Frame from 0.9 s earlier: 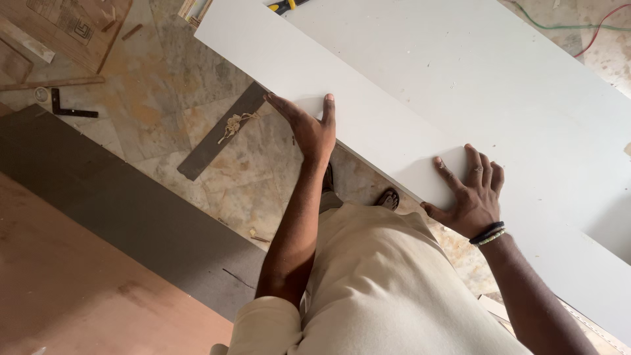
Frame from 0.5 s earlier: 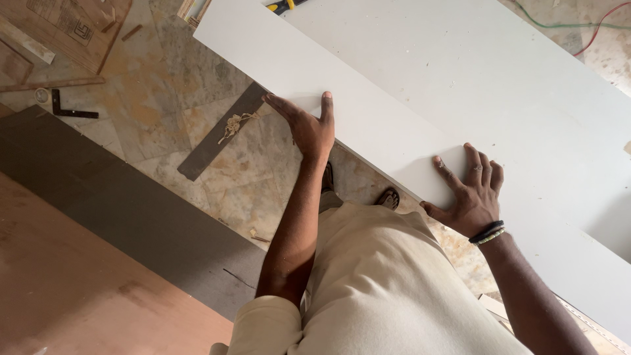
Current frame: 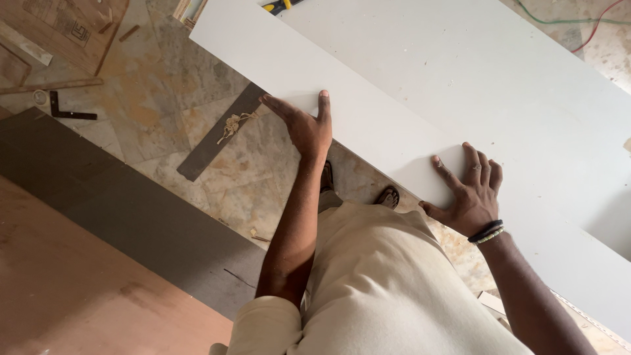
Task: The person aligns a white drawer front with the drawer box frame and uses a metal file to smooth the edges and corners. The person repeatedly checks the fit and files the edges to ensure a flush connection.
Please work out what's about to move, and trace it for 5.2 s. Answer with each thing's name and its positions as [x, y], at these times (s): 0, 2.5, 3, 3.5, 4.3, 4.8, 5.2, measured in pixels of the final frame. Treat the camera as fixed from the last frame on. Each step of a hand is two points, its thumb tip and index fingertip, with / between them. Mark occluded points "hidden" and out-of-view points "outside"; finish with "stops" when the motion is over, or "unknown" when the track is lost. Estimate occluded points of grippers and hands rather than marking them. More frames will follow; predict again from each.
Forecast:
long white laminate strip (drawer front): [437, 166] hidden [509, 252] [494, 241] [435, 203] [433, 197] [438, 201]

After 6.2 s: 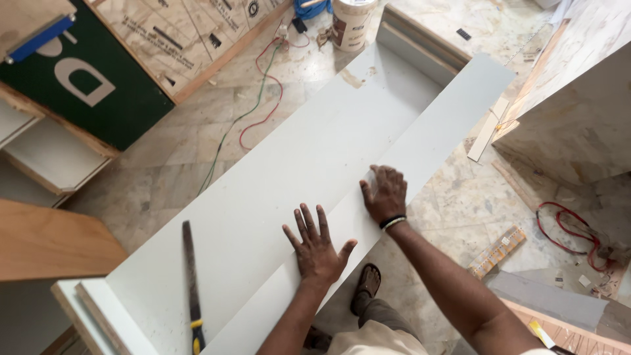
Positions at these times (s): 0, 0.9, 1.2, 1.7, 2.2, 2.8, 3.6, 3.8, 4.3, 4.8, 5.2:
long white laminate strip (drawer front): [353, 227] [371, 204] [378, 191] [386, 181] [378, 188] [384, 190] [397, 173] [400, 172] [400, 167] stops
left hand: [356, 240]/[316, 207] [375, 188]/[347, 177] [377, 186]/[348, 176] [356, 197]/[331, 190] [461, 108]/[437, 78] [459, 74]/[450, 72] [461, 74]/[446, 81] [457, 78]/[449, 86] [468, 68]/[451, 80] [455, 77]/[444, 86] [462, 67]/[447, 84]
right hand: [361, 182]/[374, 167] [360, 183]/[379, 152] [386, 139]/[409, 112] [470, 48]/[495, 38] [479, 51]/[483, 48] [473, 61]/[476, 65] stops

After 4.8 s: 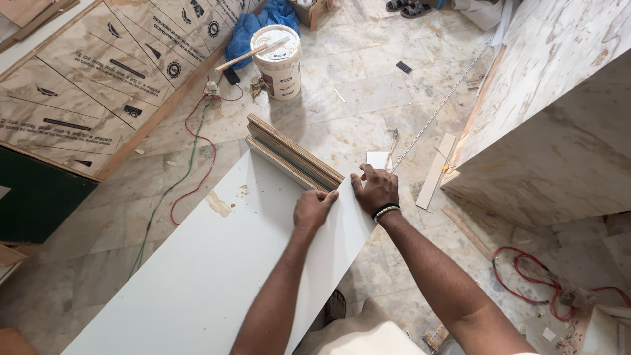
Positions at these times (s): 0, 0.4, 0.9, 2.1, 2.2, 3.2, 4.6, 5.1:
long white laminate strip (drawer front): [268, 330] [267, 333] [263, 335] [261, 340] [260, 341] [259, 341] [261, 332] [256, 337]
left hand: [337, 194]/[329, 200] [342, 184]/[331, 200] [333, 196]/[328, 196] [334, 188]/[325, 208] [334, 188]/[323, 209] [335, 191]/[329, 194] [352, 212]/[334, 183] [344, 227]/[327, 198]

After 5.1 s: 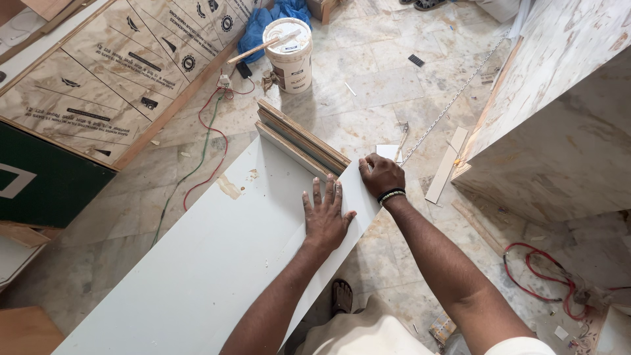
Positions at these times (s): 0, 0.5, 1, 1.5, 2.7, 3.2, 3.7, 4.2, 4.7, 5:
long white laminate strip (drawer front): [266, 314] [266, 315] [267, 315] [267, 315] [260, 316] [259, 322] [255, 321] [258, 319] [263, 315] [264, 316]
left hand: [354, 211]/[338, 183] [356, 208]/[338, 179] [361, 203]/[340, 175] [366, 200]/[345, 171] [368, 206]/[339, 175] [364, 209]/[338, 175] [363, 217]/[339, 175] [363, 222]/[345, 174] [365, 216]/[345, 174] [356, 211]/[340, 181]

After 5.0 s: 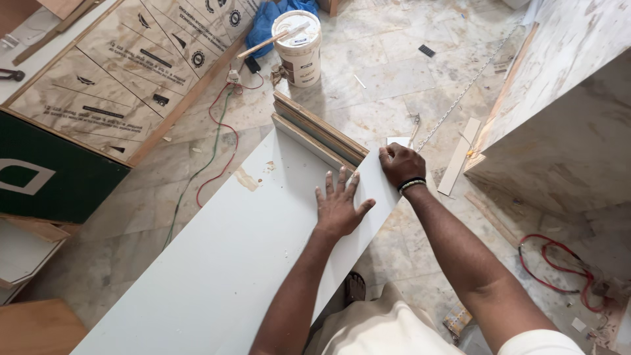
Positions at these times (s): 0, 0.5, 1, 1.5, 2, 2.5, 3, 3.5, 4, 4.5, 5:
long white laminate strip (drawer front): [284, 308] [282, 308] [280, 313] [281, 302] [285, 300] [295, 300] [296, 303] [294, 305] [290, 306] [294, 302] [299, 297]
left hand: [374, 203]/[357, 174] [376, 197]/[358, 169] [371, 200]/[356, 173] [384, 196]/[358, 168] [377, 198]/[356, 170] [368, 173]/[359, 172] [361, 166]/[357, 172] [338, 161]/[340, 173] [363, 173]/[358, 177] [361, 167]/[357, 183] [355, 175]/[356, 174]

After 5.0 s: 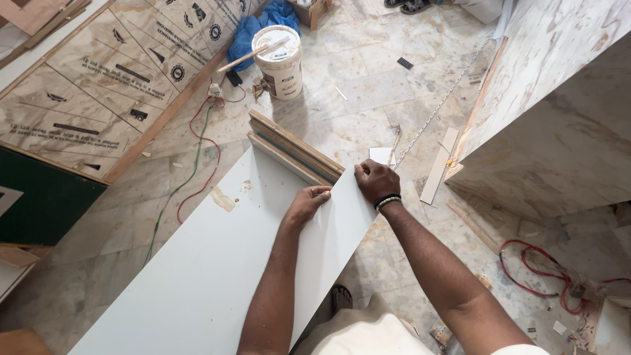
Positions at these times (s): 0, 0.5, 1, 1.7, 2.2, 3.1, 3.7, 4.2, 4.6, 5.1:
long white laminate strip (drawer front): [278, 320] [278, 323] [274, 328] [263, 336] [265, 336] [265, 341] [261, 338] [261, 341] [256, 347] outside
left hand: [331, 192]/[333, 190] [340, 185]/[329, 197] [320, 205]/[317, 204] [324, 192]/[332, 187] [325, 192]/[321, 198] [352, 214]/[333, 186] [372, 212]/[335, 183] [348, 264]/[306, 232] [313, 333]/[266, 303] [310, 338]/[269, 294]
right hand: [357, 167]/[361, 169] [356, 168]/[361, 172] [355, 168]/[361, 172] [354, 168]/[359, 172] [355, 167]/[360, 171] [355, 169]/[360, 175] [356, 166]/[362, 171] [356, 166]/[362, 170] [355, 163]/[366, 149] [295, 282]/[310, 243]

